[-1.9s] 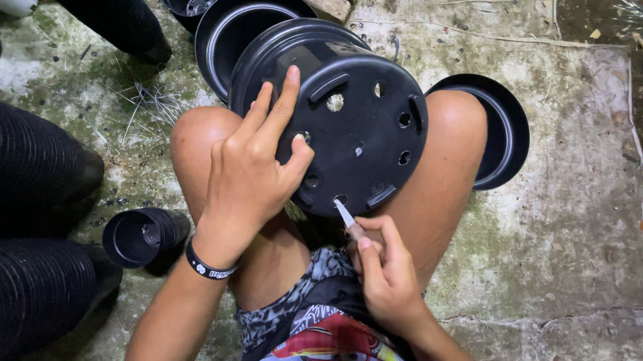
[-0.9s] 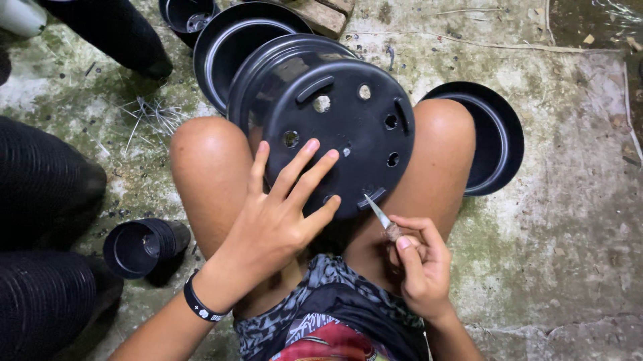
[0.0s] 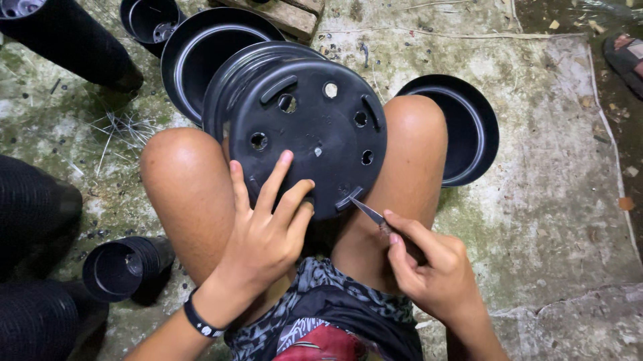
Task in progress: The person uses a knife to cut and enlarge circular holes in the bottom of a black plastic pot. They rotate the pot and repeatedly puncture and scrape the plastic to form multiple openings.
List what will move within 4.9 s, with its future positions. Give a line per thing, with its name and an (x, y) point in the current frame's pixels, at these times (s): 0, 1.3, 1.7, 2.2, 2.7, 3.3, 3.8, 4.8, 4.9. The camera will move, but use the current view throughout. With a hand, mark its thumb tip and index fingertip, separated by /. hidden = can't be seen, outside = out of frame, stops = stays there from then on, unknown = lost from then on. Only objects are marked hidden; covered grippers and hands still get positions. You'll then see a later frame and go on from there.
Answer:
small knife: (384, 225) (373, 213) (365, 214) (359, 212) (355, 216) (353, 210) stops
left hand: (306, 215)/(302, 208) (273, 175)/(252, 181) (275, 140)/(252, 86) (271, 120)/(265, 81) (270, 120)/(265, 83) (269, 126)/(260, 87) (268, 127)/(260, 88) (263, 127)/(256, 87) (262, 127)/(254, 87)
right hand: (393, 237)/(389, 214) (375, 229)/(375, 204) (368, 229)/(368, 206) (360, 222)/(361, 211) (356, 222)/(358, 213) (354, 223)/(365, 219) (352, 222)/(354, 214) (352, 215)/(350, 210) (354, 214)/(350, 209)

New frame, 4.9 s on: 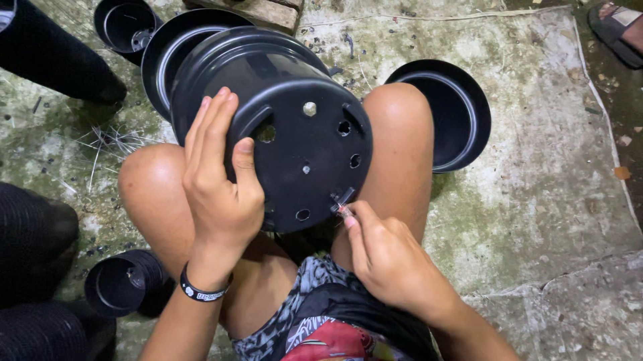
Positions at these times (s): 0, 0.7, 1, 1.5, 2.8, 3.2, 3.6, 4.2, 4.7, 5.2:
large black plastic pot with holes: (272, 129) (274, 126) (274, 125) (275, 127) (276, 127) (275, 129) (271, 127) (282, 133) (288, 148) (304, 179)
small knife: (344, 210) (341, 204) (345, 208) (346, 213) (342, 215) (344, 217) (368, 228) (381, 196) (380, 104) (251, 128)
left hand: (244, 136)/(232, 96) (247, 135)/(236, 96) (248, 135)/(235, 96) (249, 135)/(236, 97) (241, 134)/(230, 94) (241, 133)/(228, 92) (244, 134)/(231, 93) (211, 161)/(186, 121) (307, 266)/(255, 230) (343, 302)/(321, 260)
right hand: (347, 215)/(343, 210) (348, 209)/(344, 208) (355, 217)/(344, 214) (357, 220)/(343, 218) (349, 224)/(334, 226) (353, 226)/(337, 228) (383, 236)/(372, 239) (393, 203)/(371, 166) (391, 105)/(373, 121) (272, 133)/(265, 134)

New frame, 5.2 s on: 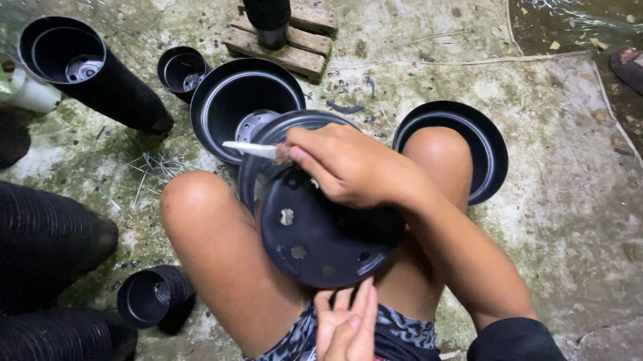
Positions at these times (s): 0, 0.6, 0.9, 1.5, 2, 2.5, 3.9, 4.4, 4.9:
large black plastic pot with holes: (321, 201) (324, 207) (314, 203) (306, 197) (307, 191) stops
small knife: (278, 152) (236, 209) (361, 169) (437, 200) (390, 197) (321, 248) (303, 245) (308, 237) (330, 242)
left hand: (354, 323)/(334, 280) (411, 336)/(386, 271) (295, 264)/(297, 244) (255, 201)/(269, 167) (260, 235)/(251, 196) (268, 240)/(256, 198) (277, 240)/(264, 201) (277, 245)/(264, 206) (273, 242)/(261, 208)
right hand: (296, 156)/(289, 158) (246, 206)/(256, 207) (371, 186)/(372, 181) (434, 204)/(408, 171) (388, 211)/(379, 190) (361, 274)/(321, 229) (322, 269)/(314, 243) (310, 239)/(313, 222) (337, 257)/(343, 243)

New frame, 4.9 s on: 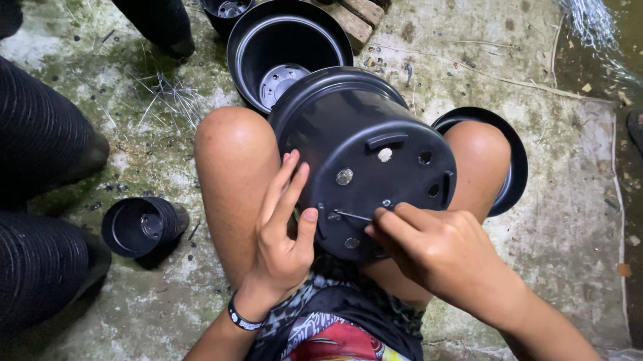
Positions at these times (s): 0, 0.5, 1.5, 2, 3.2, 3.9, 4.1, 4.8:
large black plastic pot with holes: (361, 162) (370, 163) (355, 178) (350, 168) (352, 165) (348, 164) (348, 170) (350, 163)
small knife: (373, 222) (382, 222) (387, 242) (393, 250) (387, 255) (392, 250) (394, 252) (395, 258)
left hand: (311, 207)/(306, 167) (322, 219)/(307, 168) (357, 256)/(338, 221) (363, 265)/(352, 232) (362, 264)/(354, 233) (363, 266)/(352, 235) (365, 271)/(353, 239) (367, 268)/(358, 235)
right hand: (376, 239)/(386, 227) (401, 264)/(388, 217) (401, 284)/(385, 238) (427, 302)/(397, 244) (411, 296)/(396, 247) (419, 297)/(397, 241) (415, 299)/(395, 244) (423, 307)/(396, 246)

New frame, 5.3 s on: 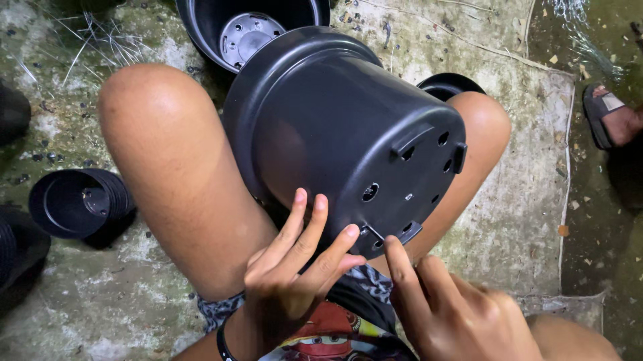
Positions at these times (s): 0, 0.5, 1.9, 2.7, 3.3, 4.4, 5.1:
large black plastic pot with holes: (343, 142) (345, 146) (383, 151) (363, 148) (359, 148) stops
small knife: (390, 245) (394, 237) (394, 247) (381, 246) (375, 243) (379, 236) (378, 231)
left hand: (361, 260)/(353, 225) (358, 255)/(349, 222) (355, 241)/(343, 216) (347, 239)/(336, 216) (367, 244)/(310, 173) (368, 244)/(315, 173) (370, 241)/(317, 168)
right hand: (404, 283)/(393, 232) (418, 274)/(403, 232) (414, 277)/(400, 238) (407, 293)/(379, 241) (408, 299)/(380, 233) (410, 277)/(385, 230) (400, 260)/(378, 221)

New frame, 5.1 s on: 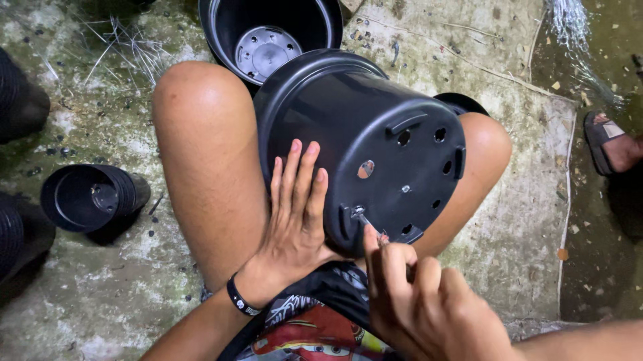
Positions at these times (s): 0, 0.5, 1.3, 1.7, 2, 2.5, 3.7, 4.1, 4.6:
large black plastic pot with holes: (358, 151) (357, 156) (360, 154) (359, 155) (361, 153) (362, 154) (365, 162) (365, 160) (370, 160)
small knife: (377, 234) (371, 221) (376, 225) (379, 226) (384, 238) (385, 231) (383, 223) (378, 229) (374, 239)
left hand: (368, 246)/(321, 170) (366, 243)/(321, 171) (368, 245)/(321, 169) (368, 247)/(320, 168) (368, 245)/(320, 167) (367, 246)/(319, 169) (363, 254)/(318, 168) (363, 253)/(316, 170) (356, 252)/(345, 198)
right hand: (397, 262)/(376, 224) (387, 248)/(371, 206) (401, 256)/(381, 213) (402, 250)/(383, 214) (405, 246)/(384, 218) (410, 246)/(379, 213) (411, 245)/(377, 206) (386, 249)/(392, 230) (383, 255)/(389, 230)

